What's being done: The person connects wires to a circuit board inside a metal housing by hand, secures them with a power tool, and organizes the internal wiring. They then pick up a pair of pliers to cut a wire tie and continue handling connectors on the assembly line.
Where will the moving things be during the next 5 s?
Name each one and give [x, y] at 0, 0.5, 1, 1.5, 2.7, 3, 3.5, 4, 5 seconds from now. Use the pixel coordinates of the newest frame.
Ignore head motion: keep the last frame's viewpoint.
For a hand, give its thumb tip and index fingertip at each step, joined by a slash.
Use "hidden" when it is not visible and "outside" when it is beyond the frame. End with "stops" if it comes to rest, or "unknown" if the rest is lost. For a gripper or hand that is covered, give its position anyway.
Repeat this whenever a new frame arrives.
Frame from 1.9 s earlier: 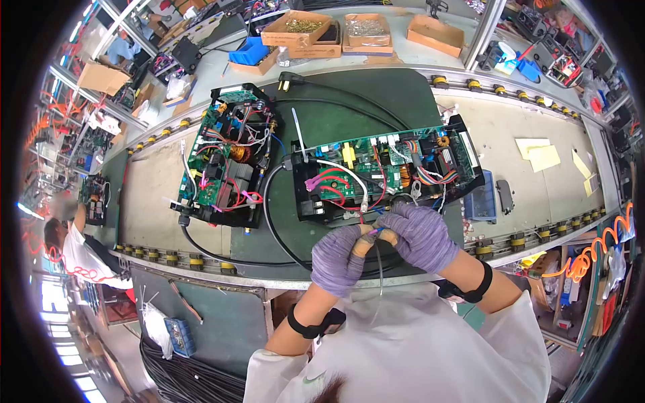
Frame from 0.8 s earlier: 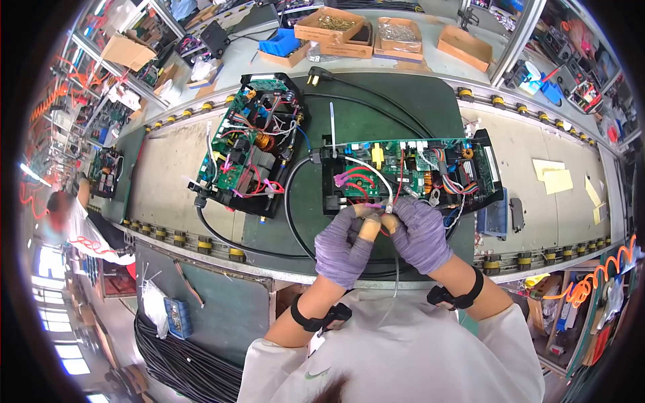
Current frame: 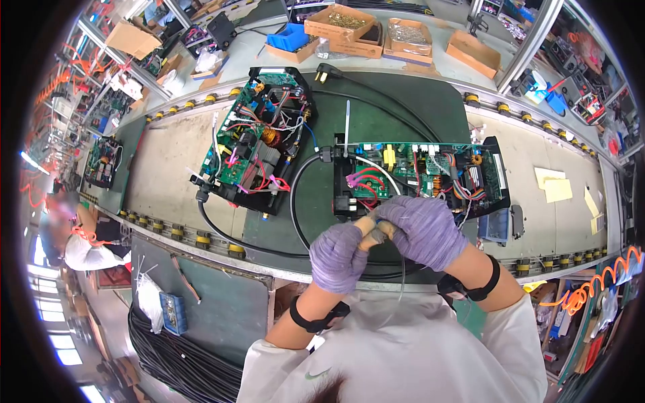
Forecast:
red wire with pink connectors: [391, 235] [382, 234] [384, 236] [380, 240] [388, 234] [389, 231] [379, 209] [372, 205] [375, 198]
left hand: [378, 234]/[367, 222] [380, 236]/[375, 229] [359, 181]/[342, 178] [358, 176]/[341, 167] [376, 230]/[383, 227] [379, 223]/[380, 218] [387, 236]/[380, 224] [381, 231]/[375, 220] [391, 238]/[386, 225]
right hand: [389, 228]/[377, 213] [390, 230]/[383, 221] [400, 190]/[393, 172] [396, 184]/[390, 171] [397, 213]/[390, 204] [391, 218]/[392, 207] [393, 186]/[384, 175] [374, 189]/[377, 183] [374, 169]/[368, 163]

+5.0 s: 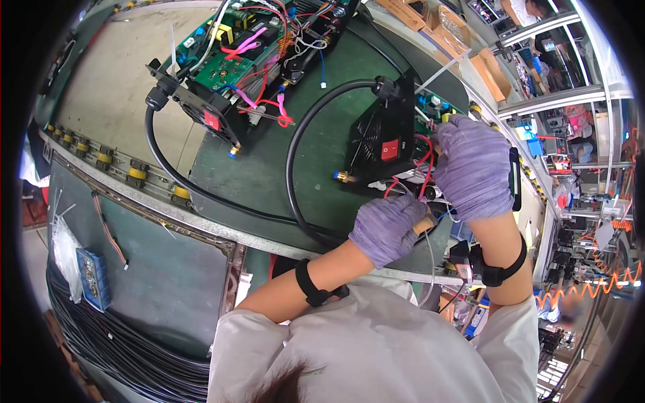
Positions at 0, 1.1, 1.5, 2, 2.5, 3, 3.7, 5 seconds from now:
red wire with pink connectors: [426, 179] [402, 179] [404, 179] [407, 177] [405, 179] [403, 183] [402, 175] [403, 177]
left hand: [426, 226]/[422, 210] [366, 166]/[355, 114] [365, 163]/[355, 113] [367, 163]/[358, 114] [365, 161]/[356, 115] [364, 160]/[355, 115] [410, 178]/[355, 134] [376, 170]/[358, 140]
right hand: [445, 150]/[442, 140] [427, 152]/[435, 135] [430, 147]/[430, 136] [421, 151]/[421, 136] [432, 166]/[443, 147] [422, 176]/[427, 142] [421, 155]/[429, 135] [432, 150]/[428, 142]

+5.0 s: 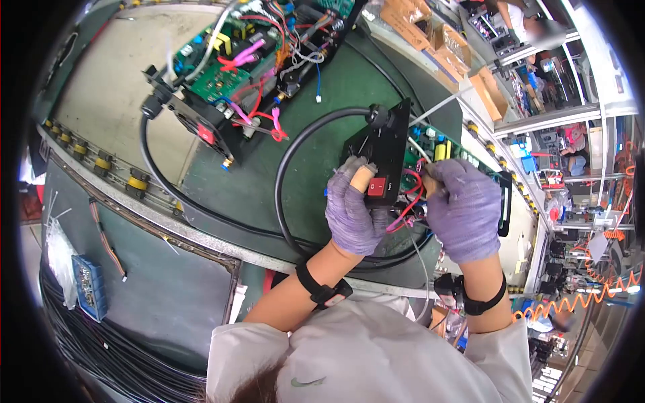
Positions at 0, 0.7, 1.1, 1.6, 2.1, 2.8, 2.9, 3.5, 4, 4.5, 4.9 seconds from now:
red and gray pneumatic screwdriver: hidden hidden hidden hidden hidden hidden hidden [496, 332] [505, 258] [501, 239] [584, 251]
left hand: [384, 195]/[368, 167] [370, 222]/[343, 191] [409, 271]/[430, 279] [454, 283]/[482, 283] [438, 282]/[448, 264] [447, 280]/[465, 274] [450, 281]/[469, 275] [471, 294]/[490, 289] [504, 296]/[493, 282] [496, 261]/[487, 263] [438, 238]/[432, 217]
right hand: [439, 179]/[436, 171] [496, 268]/[506, 253] [423, 322]/[427, 320] [433, 300]/[445, 308] [434, 304]/[437, 316] [442, 304]/[443, 301] [443, 302]/[446, 301] [500, 339]/[505, 321] [489, 266]/[508, 249] [485, 248]/[511, 232] [594, 245]/[597, 221]

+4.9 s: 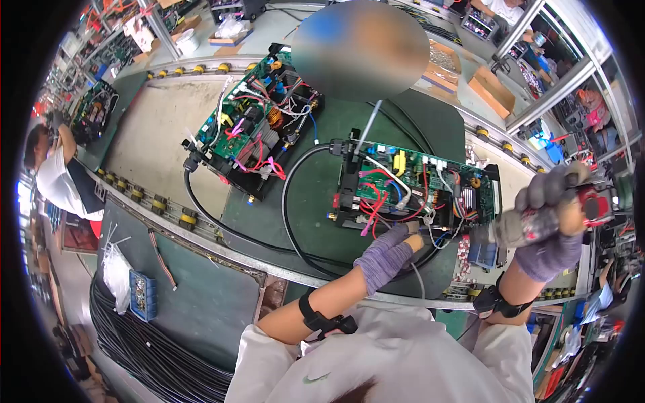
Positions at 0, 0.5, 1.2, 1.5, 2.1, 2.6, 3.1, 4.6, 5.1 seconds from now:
red and gray pneumatic screwdriver: [559, 216] [462, 158] [455, 153] [463, 159] [434, 127] [434, 125] [428, 126] [419, 119] [411, 104]
left hand: [420, 240]/[420, 224] [414, 233]/[432, 214] [417, 229]/[431, 216] [416, 233]/[431, 227] [422, 229]/[431, 224] [425, 217]/[430, 213] [433, 216]/[436, 213] [382, 212]/[356, 181] [433, 151]/[423, 39]
right hand: [567, 203]/[572, 174] [439, 124]/[441, 137] [443, 138]/[443, 129] [445, 138]/[451, 132] [371, 125]/[396, 104] [380, 130]/[410, 96] [392, 121]/[401, 94] [372, 120]/[398, 90] [400, 94]/[398, 83]

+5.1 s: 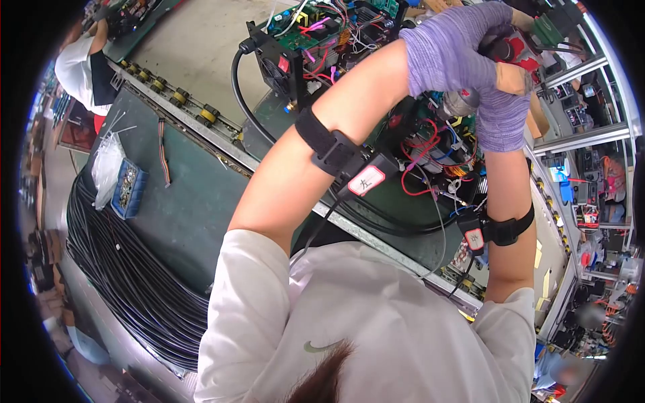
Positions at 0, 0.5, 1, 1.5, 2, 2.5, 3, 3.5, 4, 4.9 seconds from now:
red and gray pneumatic screwdriver: [494, 65] [499, 51] [499, 70] [502, 74] [588, 242] [499, 338] [475, 331] [460, 322] hidden hidden
left hand: [528, 87]/[527, 21] [514, 76]/[482, 18] [441, 170]/[437, 169] [441, 153]/[443, 166] [426, 206]/[433, 206] [448, 228]/[442, 230] [450, 231]/[444, 228] [454, 230]/[450, 230] [402, 180]/[396, 174] [414, 169]/[412, 170]
right hand: [477, 60]/[476, 52] [458, 51]/[470, 35] [461, 58]/[472, 46] [470, 62]/[483, 46] [591, 237]/[596, 224] [504, 331]/[511, 328] [474, 328]/[486, 324] [455, 315]/[466, 317] [505, 251]/[509, 239] [443, 173]/[445, 152]

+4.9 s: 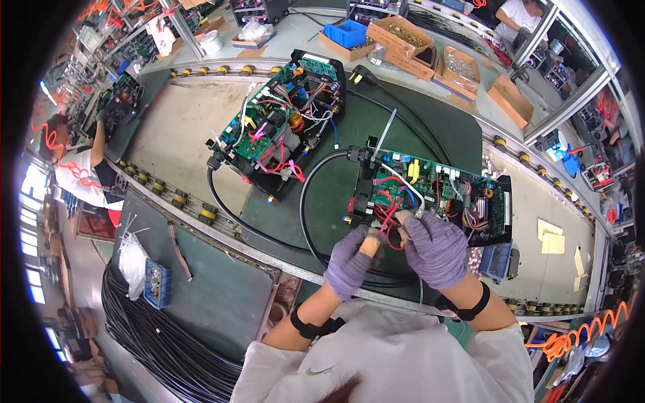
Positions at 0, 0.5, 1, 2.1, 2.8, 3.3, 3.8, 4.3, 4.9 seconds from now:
red wire with pink connectors: [388, 218] [391, 219] [385, 220] [382, 216] [373, 206] [379, 215] [379, 215] [379, 215] hidden
left hand: [377, 242]/[381, 239] [381, 240]/[383, 239] [383, 235]/[372, 227] [372, 220]/[344, 199] [370, 220]/[347, 200] [376, 225]/[351, 195] [382, 219]/[371, 198] [405, 241]/[390, 229] [389, 228]/[379, 221]
right hand: [409, 235]/[403, 218] [419, 226]/[412, 212] [397, 235]/[384, 221] [388, 224]/[391, 214] [379, 227]/[380, 212] [400, 204]/[396, 175] [392, 211]/[384, 182] [402, 224]/[397, 214] [398, 222]/[389, 208]

